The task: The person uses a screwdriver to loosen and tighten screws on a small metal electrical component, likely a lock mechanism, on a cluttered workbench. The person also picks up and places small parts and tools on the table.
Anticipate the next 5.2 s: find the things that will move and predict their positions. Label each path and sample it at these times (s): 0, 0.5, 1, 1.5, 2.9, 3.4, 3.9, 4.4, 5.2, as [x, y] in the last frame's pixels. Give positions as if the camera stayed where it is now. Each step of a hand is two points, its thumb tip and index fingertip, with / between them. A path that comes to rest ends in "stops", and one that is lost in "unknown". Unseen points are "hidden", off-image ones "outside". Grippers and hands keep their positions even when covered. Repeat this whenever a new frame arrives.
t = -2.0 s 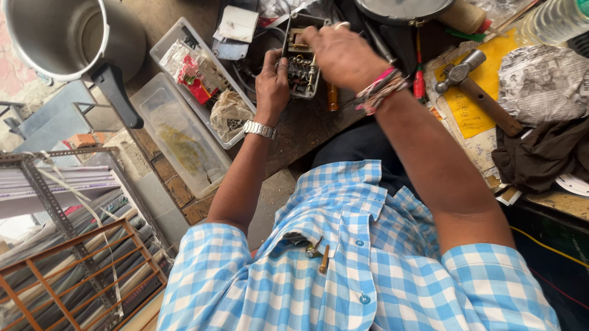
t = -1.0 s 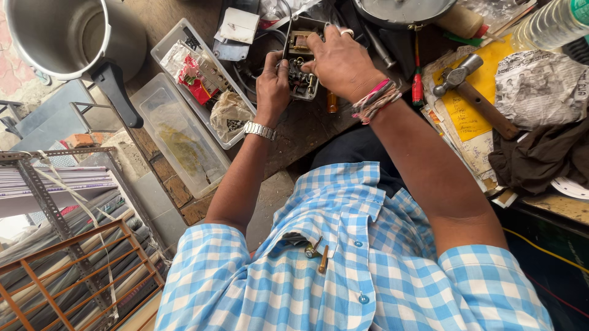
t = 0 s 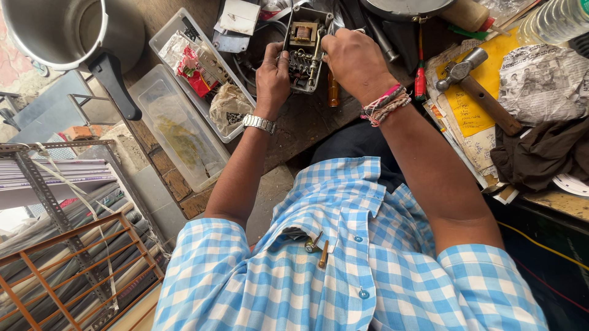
open metal electrical box with transformer: [305, 50] [306, 50] [306, 50] [306, 50] [305, 52] [304, 51] [306, 53] [312, 55] [327, 54]
small green-handled screwdriver: hidden [330, 55] [328, 56] [326, 52] [383, 59] [455, 59] [430, 61] [426, 57] [426, 57]
left hand: [286, 52]/[287, 49] [286, 51]/[287, 47] [286, 52]/[287, 48] [286, 52]/[288, 48] [285, 51]/[286, 48] [285, 51]/[286, 46] [285, 49]/[286, 45] [291, 52]/[293, 50] [312, 59]/[310, 52]
right hand: [325, 57]/[332, 49] [329, 55]/[337, 49] [326, 54]/[335, 47] [325, 50]/[333, 42] [379, 61]/[384, 53] [450, 64]/[457, 59] [426, 69]/[431, 57] [350, 89]/[354, 80] [325, 72]/[331, 68]

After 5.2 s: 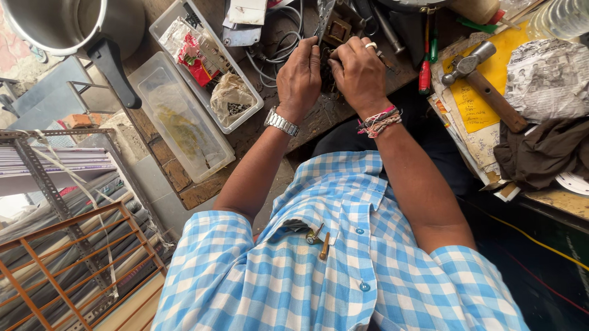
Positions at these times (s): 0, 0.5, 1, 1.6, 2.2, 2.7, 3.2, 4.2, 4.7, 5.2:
open metal electrical box with transformer: [334, 41] [336, 38] [336, 38] [292, 54] stops
small red and white cardboard box: [198, 56] [198, 56] [198, 56] [198, 56] [198, 56] [205, 67] [211, 77] [220, 95] hidden hidden
left hand: [317, 48]/[315, 41] [319, 44]/[319, 41] [318, 45]/[318, 43] [240, 80]/[228, 64] [232, 104]/[227, 95] unknown
right hand: [330, 62]/[336, 57] [331, 58]/[337, 56] [332, 57]/[338, 54] [282, 143]/[285, 139] [286, 132]/[288, 129] stops

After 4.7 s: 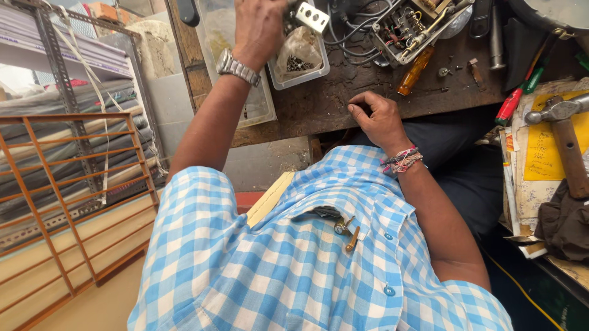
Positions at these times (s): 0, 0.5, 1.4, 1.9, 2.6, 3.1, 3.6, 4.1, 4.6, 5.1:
metal plate with holes: [312, 17] hidden hidden hidden hidden hidden hidden hidden outside outside
right hand: [351, 107]/[353, 103] [350, 106]/[352, 102] [352, 107]/[353, 102] [352, 107]/[353, 102] [354, 106]/[355, 101] [353, 107]/[354, 103] [351, 106]/[353, 101] [354, 104]/[355, 99] [359, 103]/[363, 98] [408, 90]/[410, 86]

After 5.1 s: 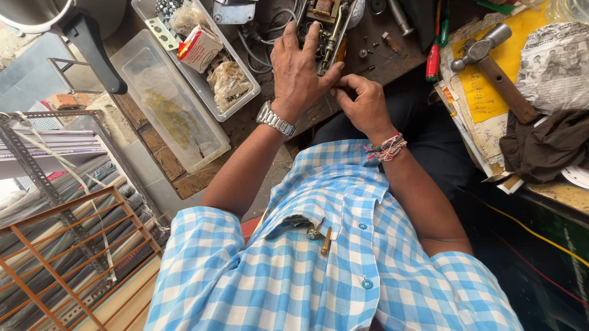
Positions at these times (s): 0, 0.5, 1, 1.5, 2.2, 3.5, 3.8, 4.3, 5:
open metal electrical box with transformer: [326, 29] [322, 37] [321, 36] [322, 32] [321, 34] [320, 37] [320, 37] [315, 38] [320, 28]
left hand: [338, 66]/[311, 22] [339, 69]/[291, 20] [334, 71]/[288, 22] [339, 75]/[290, 23] [340, 74]/[293, 26] [339, 71]/[286, 24] [337, 74]/[286, 25] [337, 77]/[284, 27] [329, 59]/[290, 5]
right hand: [335, 89]/[335, 85] [328, 46]/[336, 34] [325, 49]/[330, 39] [313, 50]/[314, 20] [320, 44]/[318, 25] [312, 41]/[310, 19] [313, 42]/[312, 17] [303, 48]/[298, 26] [330, 82]/[336, 55]

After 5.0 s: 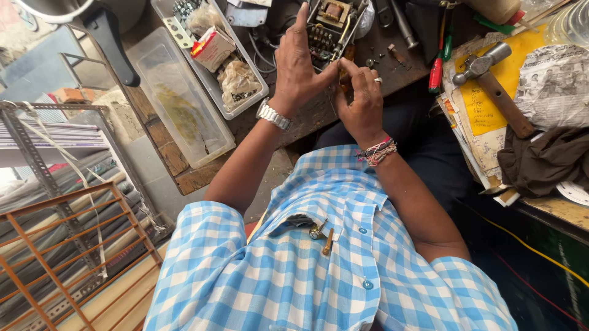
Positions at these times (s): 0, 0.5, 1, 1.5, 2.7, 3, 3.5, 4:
left hand: [336, 63]/[302, 10] [320, 37]/[326, 6] [322, 41]/[330, 19] [333, 49]/[333, 29] [311, 49]/[311, 33] [310, 54]/[310, 47] [323, 76]/[321, 66] [306, 24]/[297, 8]
right hand: [336, 85]/[343, 59] [318, 100]/[324, 68] [321, 83]/[326, 67] [320, 80]/[330, 66] [328, 79]/[332, 67] [330, 80]/[341, 60] [332, 81]/[345, 60] [347, 44]/[354, 33]

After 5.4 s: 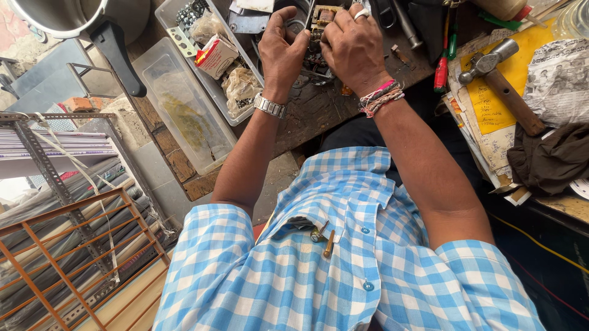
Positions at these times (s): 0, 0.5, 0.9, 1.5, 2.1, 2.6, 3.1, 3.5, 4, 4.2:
left hand: [304, 32]/[292, 11] [304, 31]/[293, 10] [306, 31]/[294, 9] [296, 35]/[292, 25] [326, 57]/[323, 28] [323, 90]/[324, 38] [324, 89]/[329, 53] [326, 90]/[329, 53] [326, 88]/[331, 56] [324, 87]/[322, 36]
right hand: [323, 43]/[332, 39] [322, 45]/[326, 37] [320, 38]/[325, 38] [365, 64]/[368, 56] [347, 105]/[349, 98] [330, 116]/[331, 110] [328, 119]/[330, 113] stops

